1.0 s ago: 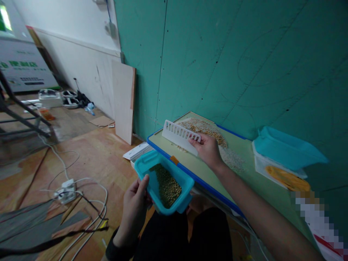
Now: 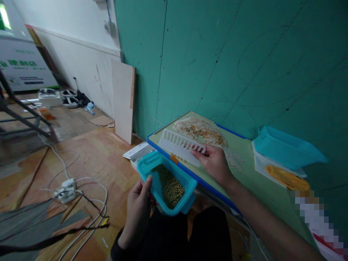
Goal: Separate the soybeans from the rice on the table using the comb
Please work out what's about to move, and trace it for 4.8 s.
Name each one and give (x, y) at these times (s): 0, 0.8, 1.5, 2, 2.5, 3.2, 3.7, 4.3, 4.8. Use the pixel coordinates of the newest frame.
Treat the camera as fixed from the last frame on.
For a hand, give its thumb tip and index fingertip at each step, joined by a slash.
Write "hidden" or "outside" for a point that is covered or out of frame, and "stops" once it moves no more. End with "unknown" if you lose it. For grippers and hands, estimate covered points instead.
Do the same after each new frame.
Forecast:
white plastic comb scraper: (181, 147) (191, 131) (190, 134) (188, 137) (186, 138) (184, 139) (183, 140) (181, 142) (179, 144)
small teal container with soybeans: (166, 183) (172, 185) (177, 187) stops
loose soybeans: (180, 159) (186, 145) (188, 147) (187, 151) (188, 155) (186, 156) (185, 159) (185, 162) (184, 164)
right hand: (191, 151)/(189, 149) (200, 135)/(201, 133) (199, 137)/(199, 135) (197, 138)/(197, 136) (196, 138)/(196, 136) (193, 139)/(194, 136) (192, 140)/(193, 137) (191, 142)/(192, 138) (190, 143)/(190, 140)

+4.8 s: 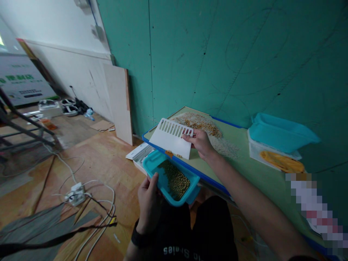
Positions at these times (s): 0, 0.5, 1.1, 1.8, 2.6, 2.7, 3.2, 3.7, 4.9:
white plastic comb scraper: (172, 138) (177, 132) (183, 133) (192, 128) (188, 130) (187, 131) (185, 133) (182, 134) (186, 127)
loose soybeans: (177, 156) hidden hidden (184, 139) (181, 141) (181, 142) (180, 145) (178, 148) hidden
left hand: (159, 173)/(158, 183) (159, 173)/(159, 181) (162, 175)/(159, 186) (167, 176)/(164, 186) (168, 177)/(163, 185) stops
right hand: (181, 136)/(182, 133) (185, 133)/(187, 130) (192, 132)/(192, 130) (200, 126)/(202, 126) (196, 128)/(197, 127) (195, 128)/(196, 127) (193, 130)/(195, 129) (191, 132)/(193, 130) (197, 126)/(198, 125)

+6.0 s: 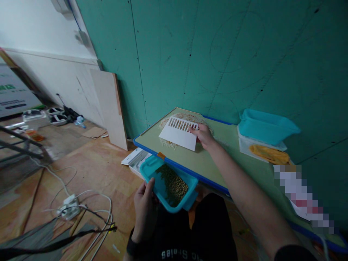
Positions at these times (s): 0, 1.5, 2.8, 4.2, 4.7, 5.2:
white plastic comb scraper: (179, 133) (171, 139) (169, 142) (168, 138) (169, 139) (184, 128)
loose soybeans: (170, 144) (163, 152) (163, 156) (163, 158) (170, 149) (177, 142)
left hand: (159, 183)/(157, 188) (155, 180)/(151, 188) (152, 177)/(149, 187) (151, 177)/(148, 189) (153, 178)/(150, 190) (154, 178)/(151, 190)
right hand: (187, 128)/(188, 128) (178, 134)/(180, 133) (177, 137)/(179, 136) (175, 140)/(178, 135) (175, 139)/(180, 135) (191, 126)/(193, 125)

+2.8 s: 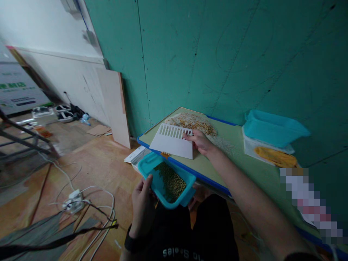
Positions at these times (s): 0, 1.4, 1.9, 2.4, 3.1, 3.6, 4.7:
white plastic comb scraper: (173, 141) (172, 137) (172, 138) (188, 127) (183, 131) (183, 132) (180, 134)
loose soybeans: (166, 154) (166, 156) (174, 148) (181, 141) (179, 145) (179, 146) (179, 149)
right hand: (181, 136)/(183, 135) (179, 139)/(182, 134) (179, 139)/(184, 135) (195, 126)/(197, 125) (192, 128)/(193, 127) (191, 129)/(193, 128) (187, 131)/(189, 130)

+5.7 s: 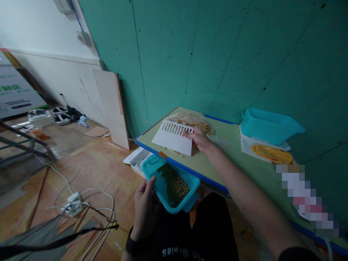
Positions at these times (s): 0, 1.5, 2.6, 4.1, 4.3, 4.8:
white plastic comb scraper: (174, 137) (173, 140) (173, 143) (173, 137) (170, 143) (176, 133)
small teal container with soybeans: (171, 183) (171, 184) (175, 185) (178, 186) stops
loose soybeans: (176, 152) (177, 155) (178, 159) hidden hidden hidden
left hand: (157, 177)/(155, 188) (158, 177)/(155, 188) (160, 177)/(158, 190) (163, 178)/(161, 192) stops
right hand: (181, 133)/(183, 132) (180, 135)/(182, 134) (181, 139)/(181, 136) (182, 136)/(183, 132) (179, 143)/(181, 137) (181, 133)/(185, 130)

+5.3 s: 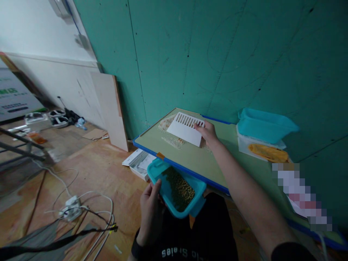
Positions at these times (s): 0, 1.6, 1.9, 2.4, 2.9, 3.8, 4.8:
white plastic comb scraper: (186, 128) (177, 136) (176, 137) (174, 140) (173, 141) stops
loose soybeans: (180, 141) (176, 148) (175, 150) (176, 154) (175, 156) (175, 158) (175, 160)
right hand: (193, 123)/(196, 124) (184, 130)/(186, 130) (182, 132)/(184, 131) (181, 135)/(182, 133) (180, 136)/(182, 135) (181, 137)/(182, 134) (180, 142)/(179, 137)

